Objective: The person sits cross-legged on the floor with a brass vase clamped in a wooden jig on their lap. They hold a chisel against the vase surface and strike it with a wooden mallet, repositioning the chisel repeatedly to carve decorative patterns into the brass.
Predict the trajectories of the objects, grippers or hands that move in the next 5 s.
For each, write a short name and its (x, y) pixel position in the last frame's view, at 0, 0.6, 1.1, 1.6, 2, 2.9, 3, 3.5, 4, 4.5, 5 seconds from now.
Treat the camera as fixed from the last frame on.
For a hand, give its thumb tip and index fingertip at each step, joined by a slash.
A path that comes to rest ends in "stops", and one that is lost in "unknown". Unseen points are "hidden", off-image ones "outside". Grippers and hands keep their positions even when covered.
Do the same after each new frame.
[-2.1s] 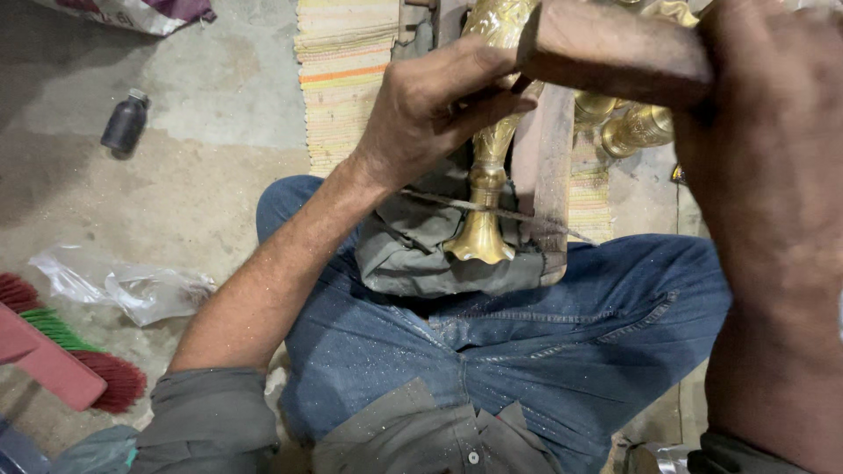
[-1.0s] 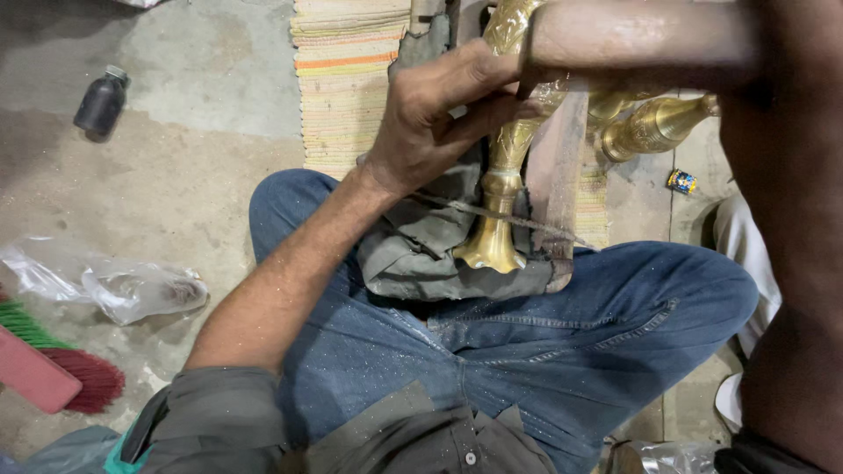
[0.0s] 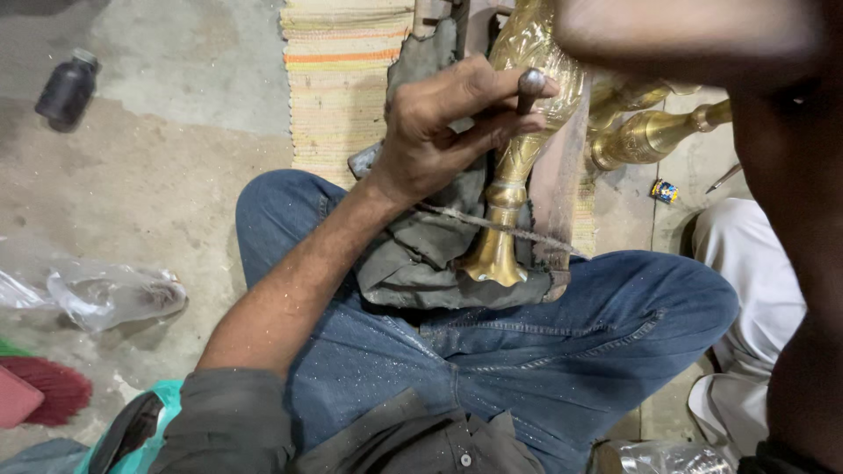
dark metal chisel: (526, 99) (517, 106) (478, 88) (438, 69) (367, 26) (580, 100) (577, 101) (578, 100) (572, 102) (575, 102) (566, 104)
wooden block mallet: (692, 37) (649, 59) (650, 66) (648, 18) (621, 48) (648, 105) (674, 106) (723, 129) (728, 132) (713, 124) (666, 107)
engraved brass vase: (523, 145) (523, 145) (523, 145) (523, 145) (525, 124) (515, 154) stops
left hand: (530, 131)/(536, 91) (526, 129)/(529, 79) (521, 134)/(526, 88) (476, 94)/(475, 61) (378, 24)/(372, 2) (571, 124)/(601, 78) (570, 125)/(601, 75) (572, 122)/(599, 75) (567, 124)/(598, 75) (569, 124)/(600, 77) (564, 123)/(587, 76)
right hand: (699, 87)/(706, 34) (679, 110)/(714, 29) (624, 99)/outside (589, 131)/(645, 4) (564, 119)/(586, 12) (645, 154)/(691, 111) (659, 142)/(701, 120) (681, 145)/(714, 126) (683, 160)/(722, 133) (687, 152)/(727, 146) (713, 152)/(749, 135)

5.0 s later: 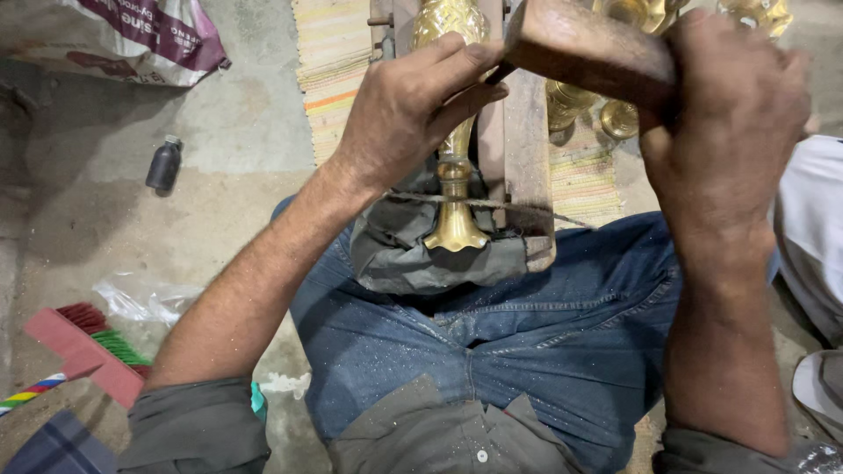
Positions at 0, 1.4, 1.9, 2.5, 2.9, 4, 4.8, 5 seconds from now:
dark metal chisel: (494, 78) (480, 72) (476, 73) (468, 72) (461, 77) (455, 81) (331, 80) (311, 90)
wooden block mallet: (599, 55) (634, 17) (645, 5) (611, 7) (578, 15) (588, 1) outside (669, 25)
left hand: (500, 96)/(503, 48) (491, 100)/(487, 49) (486, 100)/(480, 50) (479, 99)/(469, 56) (474, 97)/(461, 56) (471, 100)/(455, 63) (354, 94)/(336, 62) (336, 98)/(321, 75)
right hand: (668, 86)/(685, 58) (660, 60)/(665, 26) (654, 43)/outside (654, 45)/outside (632, 6)/outside outside (677, 17)/outside (668, 73)/(681, 45)

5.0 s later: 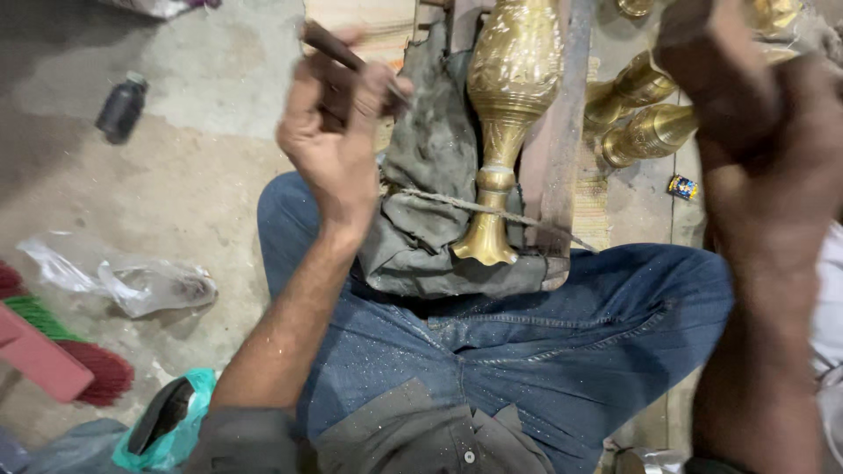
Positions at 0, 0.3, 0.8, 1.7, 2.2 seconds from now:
dark metal chisel: (357, 65) (517, 108) (530, 105) (516, 108) (510, 97)
wooden block mallet: (722, 76) (634, 114) (640, 73) (614, 81) (619, 55)
left hand: (385, 80)/(369, 50) (520, 135)/(518, 95) (524, 136)/(531, 92) (515, 133)/(519, 85) (500, 129)/(508, 86)
right hand: (708, 121)/(730, 98) (629, 158)/(661, 139) (659, 103)/(687, 88) (660, 106)/(685, 74) (679, 90)/(702, 82)

